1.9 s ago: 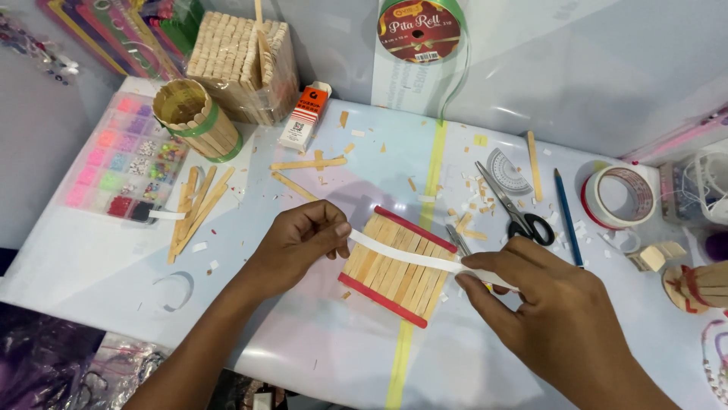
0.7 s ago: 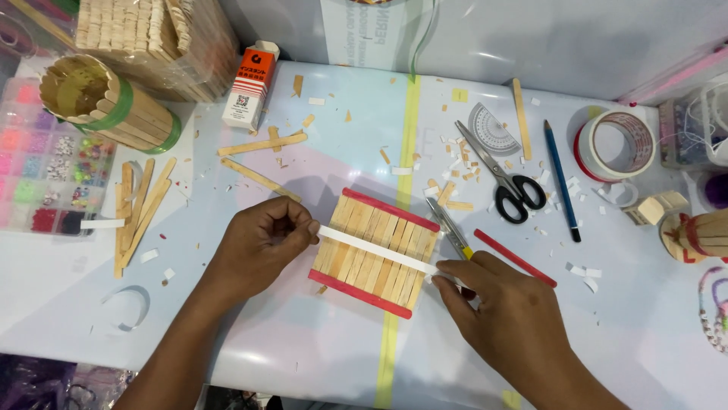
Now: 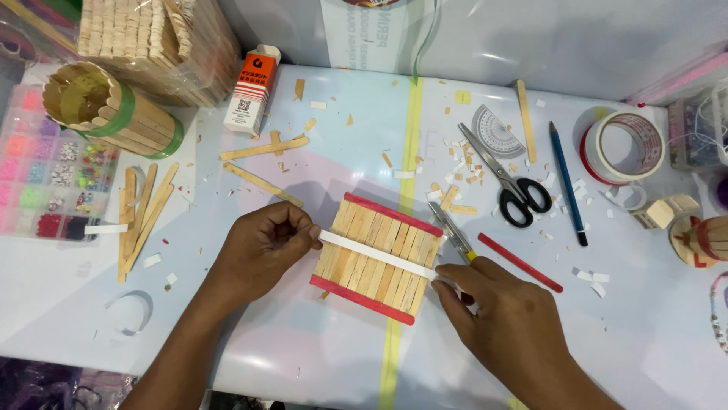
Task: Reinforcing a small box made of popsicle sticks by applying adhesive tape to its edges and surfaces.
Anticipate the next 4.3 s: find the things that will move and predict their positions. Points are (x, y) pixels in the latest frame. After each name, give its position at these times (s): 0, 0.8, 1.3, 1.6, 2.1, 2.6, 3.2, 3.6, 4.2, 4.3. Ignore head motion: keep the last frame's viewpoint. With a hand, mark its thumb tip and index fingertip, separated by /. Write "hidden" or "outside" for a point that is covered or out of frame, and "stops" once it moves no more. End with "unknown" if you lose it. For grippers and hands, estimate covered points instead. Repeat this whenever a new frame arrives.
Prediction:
white tape strip: (377, 255) (377, 255) (378, 255) (379, 255) (379, 256) (379, 254) (374, 252) (377, 253) (397, 263) (397, 263)
left hand: (315, 230)/(309, 241) (315, 230)/(311, 242) (316, 232)/(313, 242) (318, 232)/(310, 243) (318, 232)/(309, 244) (317, 229)/(310, 243) (308, 222)/(298, 227) (412, 322)/(424, 276) (412, 325)/(395, 262) (407, 324)/(389, 259)

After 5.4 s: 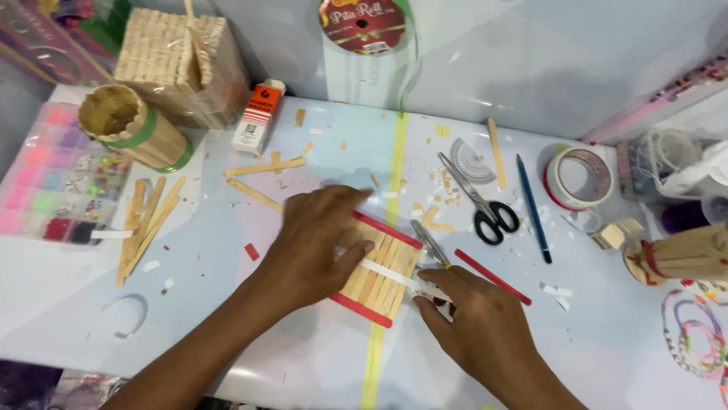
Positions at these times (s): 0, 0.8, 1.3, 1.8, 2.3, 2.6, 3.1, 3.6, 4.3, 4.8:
popsicle stick box with red edges: (371, 270) (335, 314) (334, 310) (330, 311) (329, 308) (326, 311) stops
white tape strip: (375, 268) (342, 301) (337, 298) (333, 299) (332, 300) (330, 302) (324, 304) stops
thin, nearly empty tape roll: (441, 302) (453, 258) (428, 236) (422, 234) (420, 228) (420, 228) (411, 229) (407, 229) (402, 227) (408, 230)
black-handled scissors: (481, 205) (481, 205) (481, 205) (481, 205) (481, 205) (481, 205) (477, 202) (468, 240) (481, 336) (420, 338)
left hand: (367, 246)/(371, 197) (368, 260)/(369, 256) (401, 253)/(408, 243) (398, 260)/(401, 254) (398, 260)/(402, 259) (397, 259)/(398, 259) (391, 259)/(391, 257) (386, 258)/(390, 255) stops
right hand: (420, 301)/(421, 272) (440, 258)/(421, 246) (428, 235)/(408, 230) (426, 234)/(405, 220) (453, 277)/(454, 255) (471, 257)/(474, 237) (485, 229)/(491, 206) (480, 267)/(485, 237) (498, 372)/(481, 334) (434, 373)/(416, 336)

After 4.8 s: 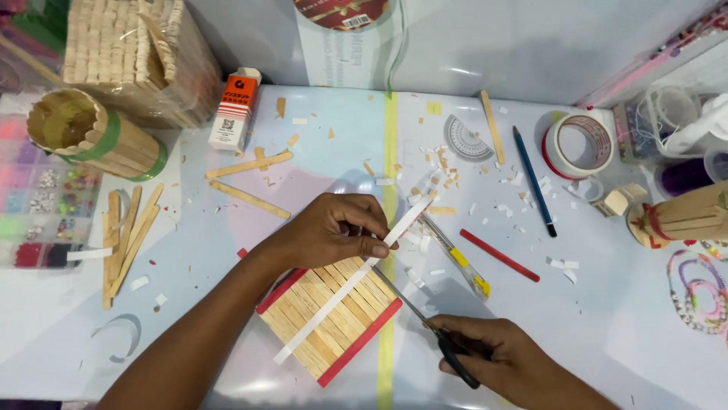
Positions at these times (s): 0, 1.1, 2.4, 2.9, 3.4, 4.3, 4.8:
popsicle stick box with red edges: (329, 315) (327, 317) (324, 320) (324, 320) (324, 320) (332, 317) (388, 268)
white tape strip: (326, 309) (322, 310) (319, 322) (319, 322) (319, 322) (322, 319) (373, 271)
thin, nearly empty tape roll: (409, 220) (412, 224) (407, 191) (410, 152) (407, 136) stops
black-handled scissors: (430, 327) (416, 314) (421, 301) (519, 231) (522, 231) (538, 245) (538, 245)
left hand: (387, 254)/(391, 249) (385, 256)/(390, 247) (379, 227)/(384, 217) (376, 173)/(392, 187) (368, 147)/(370, 170) (339, 382)/(233, 292) (350, 326)/(305, 223)
right hand: (448, 361)/(425, 325) (434, 343)/(410, 307) (434, 332)/(416, 294) (521, 262)/(533, 229) (527, 261)/(532, 233) (367, 279)/(358, 269) (431, 249)/(411, 225)

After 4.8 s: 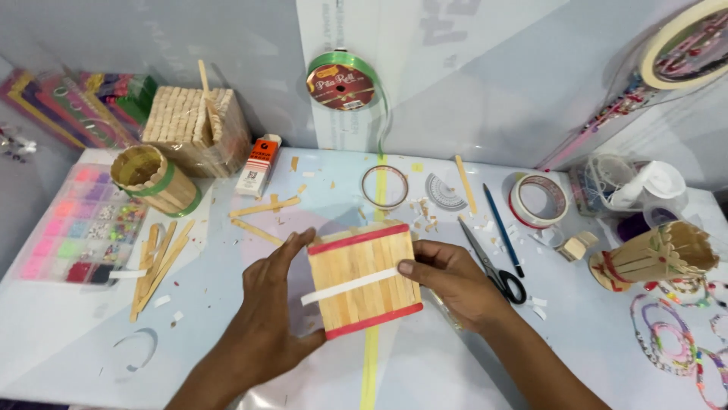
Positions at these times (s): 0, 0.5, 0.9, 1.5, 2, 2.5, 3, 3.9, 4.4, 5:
popsicle stick box with red edges: (365, 280) (404, 230) (421, 195) (414, 211) (428, 198) (436, 193) (427, 197) stops
white tape strip: (354, 284) (391, 230) (416, 187) (414, 206) (431, 193) (438, 188) (429, 192) (434, 202) stops
left hand: (333, 332)/(301, 237) (365, 250)/(340, 185) (399, 203)/(392, 173) (396, 209)/(396, 175) (385, 186)/(365, 160) (416, 238)/(413, 219) (409, 239)/(402, 226) (407, 244)/(401, 237) (408, 244)/(403, 232) (404, 242)/(396, 238)
right hand: (400, 267)/(387, 251) (435, 235)/(427, 224) (438, 232)/(432, 214) (437, 229)/(435, 201) (452, 221)/(443, 206) (455, 227)/(450, 213) (478, 217)/(444, 212) (467, 161)/(465, 167) (443, 186)/(459, 164) (451, 181)/(458, 139)

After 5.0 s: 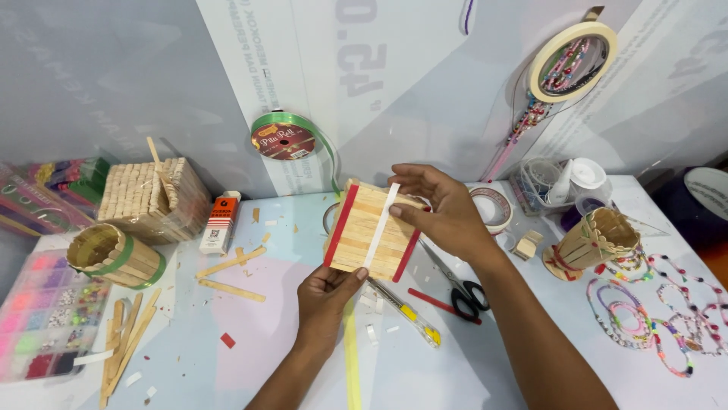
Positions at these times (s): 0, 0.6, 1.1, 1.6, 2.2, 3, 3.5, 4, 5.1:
popsicle stick box with red edges: (374, 230) (337, 259) (304, 269) (304, 267) (311, 268) stops
white tape strip: (380, 227) (342, 264) (305, 272) hidden hidden hidden hidden hidden hidden
yellow and clear utility knife: (407, 312) (407, 312) (407, 312) (410, 304) (347, 314) (341, 317) (338, 310) (339, 312) (333, 310)
left hand: (365, 271)/(358, 268) (341, 284)/(307, 213) (306, 288)/(298, 248) (303, 268)/(297, 258) (304, 263)/(304, 259) stops
right hand: (392, 209)/(393, 171) (352, 263)/(334, 218) (387, 287)/(390, 266) (410, 312)/(409, 302) (337, 318)/(349, 307) (329, 322)/(343, 308) (326, 314)/(338, 300) (327, 317)/(339, 303) (321, 312)/(333, 300)

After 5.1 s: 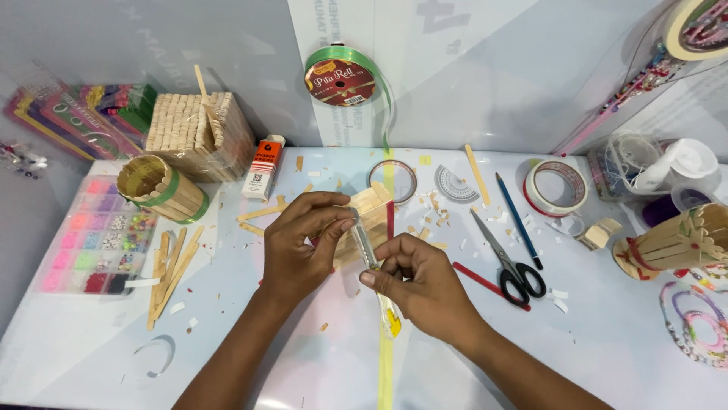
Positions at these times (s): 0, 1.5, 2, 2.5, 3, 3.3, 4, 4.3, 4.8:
white tape strip: hidden hidden hidden (359, 237) (366, 248) (375, 253) (374, 243) stops
yellow and clear utility knife: (377, 277) (376, 274) (376, 277) (390, 263) (486, 233) (498, 245) (461, 317) (471, 316) (471, 316)
small white tape scrap: hidden hidden hidden (371, 199) (460, 184) (472, 199) (462, 252) (457, 276) (451, 256)
left hand: (350, 220)/(352, 213) (341, 215)/(348, 212) (342, 215)/(346, 212) (337, 216)/(341, 204) (360, 225)/(347, 211) (366, 231)/(349, 204) (414, 323)/(424, 280) (440, 318)/(461, 273) (435, 313)/(444, 252)
right hand: (365, 277)/(377, 266) (364, 275)/(373, 263) (362, 276)/(373, 264) (379, 266)/(387, 253) (489, 234)/(485, 231) (497, 250)/(492, 240) (459, 296)/(452, 290) (454, 274)/(453, 261) (454, 261)/(448, 260)

